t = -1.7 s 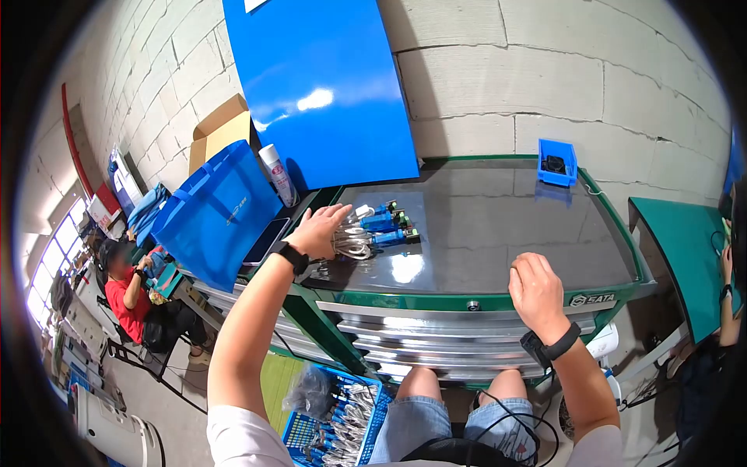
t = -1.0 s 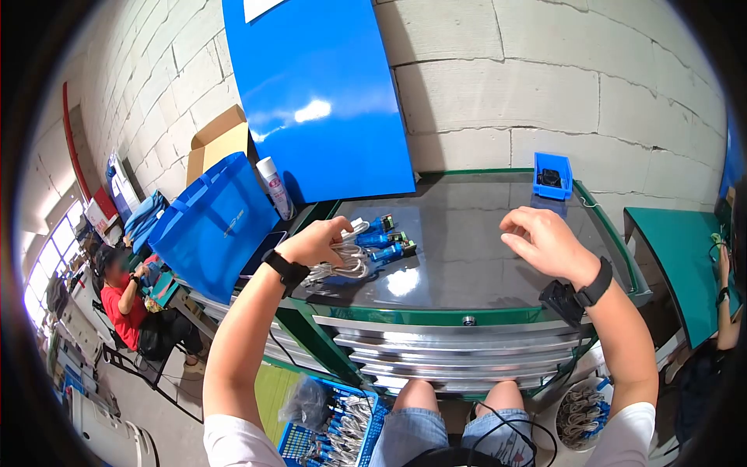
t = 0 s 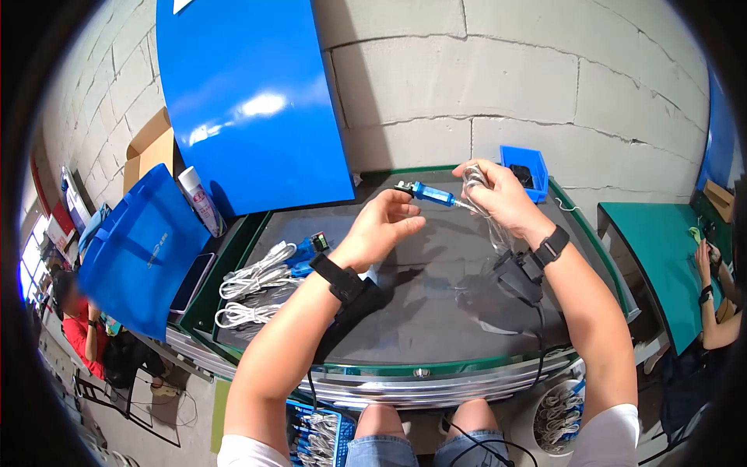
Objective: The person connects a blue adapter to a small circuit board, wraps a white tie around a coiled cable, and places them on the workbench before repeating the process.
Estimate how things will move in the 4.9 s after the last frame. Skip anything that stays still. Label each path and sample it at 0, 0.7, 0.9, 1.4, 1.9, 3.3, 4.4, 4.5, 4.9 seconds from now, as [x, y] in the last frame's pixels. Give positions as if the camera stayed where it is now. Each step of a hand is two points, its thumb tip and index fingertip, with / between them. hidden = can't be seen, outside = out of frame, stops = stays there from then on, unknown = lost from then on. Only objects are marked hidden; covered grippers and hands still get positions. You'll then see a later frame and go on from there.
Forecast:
blue adapter with coiled cable: [439, 196] [434, 226] [435, 225] [445, 223] [464, 219] [452, 220] [451, 231] stops
small circuit board with green terminal: [405, 187] [405, 212] [404, 212] [413, 221] [442, 202] [423, 207] [417, 232] stops
left hand: [420, 221]/[410, 196] [405, 214]/[403, 199] [405, 213]/[404, 198] [414, 230]/[410, 211] [413, 225]/[426, 198] [409, 211]/[414, 207] [423, 241]/[416, 225] [424, 243]/[418, 229] [421, 243]/[415, 222]
right hand: [470, 189]/[457, 177] [463, 247]/[439, 217] [459, 241]/[435, 206] [455, 233]/[446, 206] [464, 221]/[443, 220] [446, 236]/[439, 230] [450, 244]/[442, 223] stops

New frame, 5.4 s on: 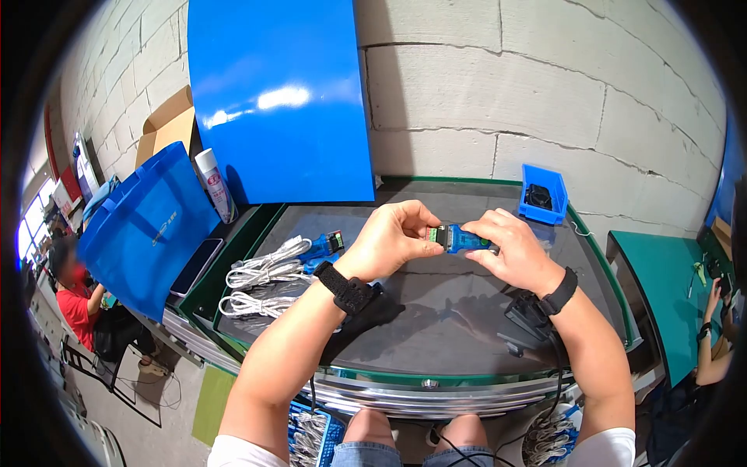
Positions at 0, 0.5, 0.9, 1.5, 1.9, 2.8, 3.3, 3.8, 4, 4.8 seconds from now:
blue adapter with coiled cable: [467, 241] [492, 214] [476, 237] [477, 238] [476, 236] [475, 233] [474, 230] [471, 235] stops
small circuit board with green terminal: [438, 236] [406, 205] [442, 233] [446, 234] [445, 234] [444, 230] [441, 228] [439, 232] stops
left hand: [439, 250]/[438, 230] [413, 216]/[406, 197] [440, 241]/[445, 217] [440, 239]/[448, 215] [440, 239]/[448, 215] [442, 240]/[444, 215] [443, 239]/[443, 214] [441, 246]/[443, 224] stops
right hand: [471, 256]/[467, 234] [493, 232]/[492, 210] [477, 253]/[471, 225] [477, 251]/[467, 224] [478, 249]/[468, 223] [480, 246]/[469, 218] [483, 243]/[469, 215] [482, 245]/[469, 220] [481, 247]/[469, 222] [474, 251]/[465, 226]

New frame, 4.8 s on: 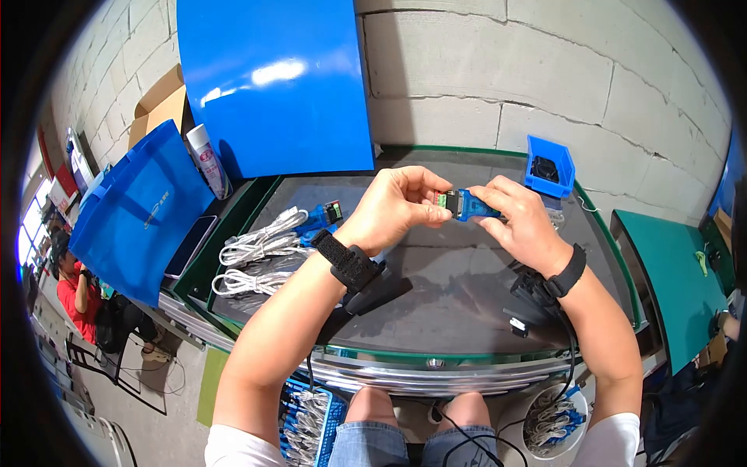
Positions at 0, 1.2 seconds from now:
blue adapter with coiled cable: [475, 207] [438, 187]
small circuit board with green terminal: [446, 202] [390, 169]
left hand: [449, 216]/[449, 193] [458, 196]/[462, 181]
right hand: [483, 221]/[473, 193] [481, 198]/[482, 152]

